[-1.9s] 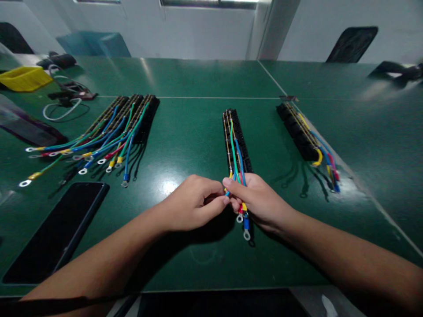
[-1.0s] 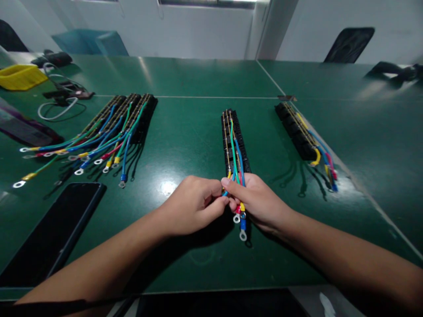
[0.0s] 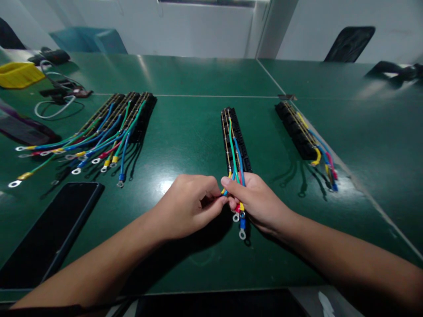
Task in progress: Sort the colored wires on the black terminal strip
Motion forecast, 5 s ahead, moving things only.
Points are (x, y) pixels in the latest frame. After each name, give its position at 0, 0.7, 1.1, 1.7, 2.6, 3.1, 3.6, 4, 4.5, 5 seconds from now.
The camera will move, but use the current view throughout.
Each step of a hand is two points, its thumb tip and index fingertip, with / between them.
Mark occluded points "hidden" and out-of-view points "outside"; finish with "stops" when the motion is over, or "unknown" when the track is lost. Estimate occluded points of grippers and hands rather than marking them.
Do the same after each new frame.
left hand: (224, 198)/(216, 203) (224, 198)/(219, 206) (228, 199)/(221, 205) (227, 198)/(221, 206) (228, 202)/(222, 207) (228, 201)/(224, 207) (228, 200)/(224, 207) (225, 196)/(216, 204) (221, 195)/(216, 196) (211, 179)/(211, 181)

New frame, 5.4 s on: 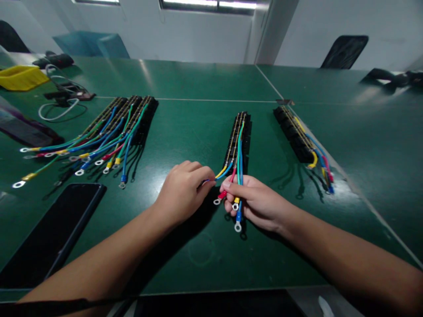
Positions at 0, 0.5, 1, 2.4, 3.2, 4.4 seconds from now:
left hand: (213, 181)/(212, 182) (203, 190)/(220, 182) (215, 189)/(221, 187) (226, 199)/(219, 207) (225, 200)/(220, 212) (229, 205)/(223, 211)
right hand: (221, 184)/(225, 189) (223, 179)/(227, 184) (225, 178)/(223, 185) (219, 183)/(221, 193) (217, 188)/(221, 198) (217, 187)/(220, 199)

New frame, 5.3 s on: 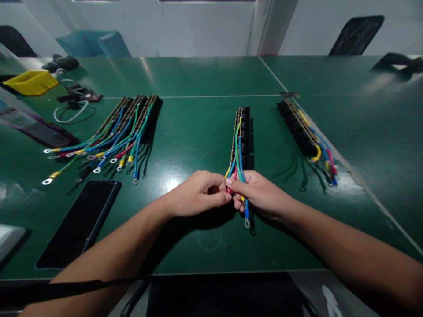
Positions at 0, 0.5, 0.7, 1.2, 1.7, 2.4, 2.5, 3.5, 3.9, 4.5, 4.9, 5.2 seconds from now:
left hand: (232, 197)/(223, 203) (231, 195)/(224, 204) (236, 203)/(220, 202) (236, 204)/(219, 201) (235, 206)/(219, 202) (235, 206)/(219, 202) (235, 206)/(220, 202) (233, 192)/(219, 198) (234, 204)/(225, 198) (234, 202)/(234, 196) (236, 197)/(231, 198) (237, 200)/(234, 195)
right hand: (223, 184)/(224, 192) (222, 184)/(225, 193) (224, 181)/(223, 193) (223, 183)/(224, 193) (225, 181)/(226, 194) (224, 185)/(222, 193) (224, 185)/(223, 193) (225, 181)/(230, 190) (228, 179)/(233, 186) (225, 185)/(230, 193) (224, 186)/(231, 192) (225, 180)/(234, 188)

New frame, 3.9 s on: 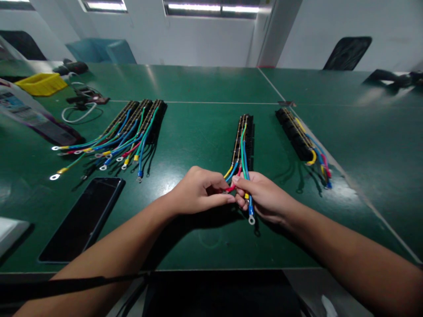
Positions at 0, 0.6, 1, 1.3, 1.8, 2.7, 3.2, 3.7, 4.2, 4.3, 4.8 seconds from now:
black terminal strip with colored wires: (241, 160) (239, 161) (235, 160) (234, 159) (231, 159) stops
left hand: (235, 201)/(226, 196) (235, 200)/(234, 195) (237, 195)/(232, 196) (238, 198)/(235, 193) (238, 198)/(232, 196) (237, 190)/(231, 195) (237, 196)/(232, 195) (236, 194)/(231, 195) (236, 189)/(232, 194) (236, 193)/(233, 195) (236, 188)/(230, 194)
right hand: (229, 179)/(234, 186) (226, 184)/(231, 192) (225, 185)/(232, 192) (227, 179)/(235, 188) (224, 180)/(233, 189) (224, 181)/(231, 193) (226, 180)/(234, 193) (227, 179)/(233, 191) (226, 185)/(235, 193) (227, 181)/(234, 193) (225, 187)/(234, 192)

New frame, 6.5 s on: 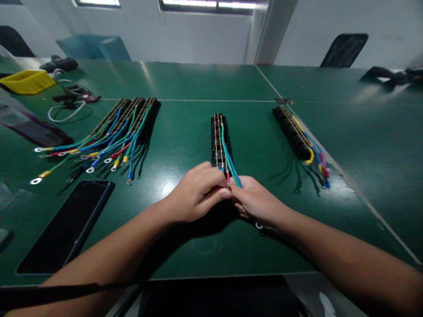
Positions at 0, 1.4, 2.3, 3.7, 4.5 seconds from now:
black terminal strip with colored wires: (222, 159) (222, 158) (222, 158) (222, 159) (234, 160)
left hand: (231, 193)/(226, 196) (232, 219)/(220, 200) (230, 208)/(222, 205) (229, 205)/(224, 203) (231, 205)/(223, 197)
right hand: (220, 184)/(231, 192) (224, 180)/(231, 191) (223, 182)/(232, 193) (224, 184)/(231, 192) (225, 177)/(227, 187)

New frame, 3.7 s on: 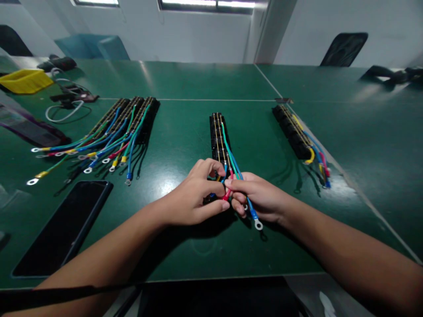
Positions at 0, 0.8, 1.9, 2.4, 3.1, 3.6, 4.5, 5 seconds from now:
black terminal strip with colored wires: (222, 158) (233, 160) stops
left hand: (228, 206)/(224, 204) (231, 205)/(223, 197) (224, 195)/(217, 198) (226, 199)/(219, 199) (228, 198)/(219, 204) (228, 200)/(220, 206) stops

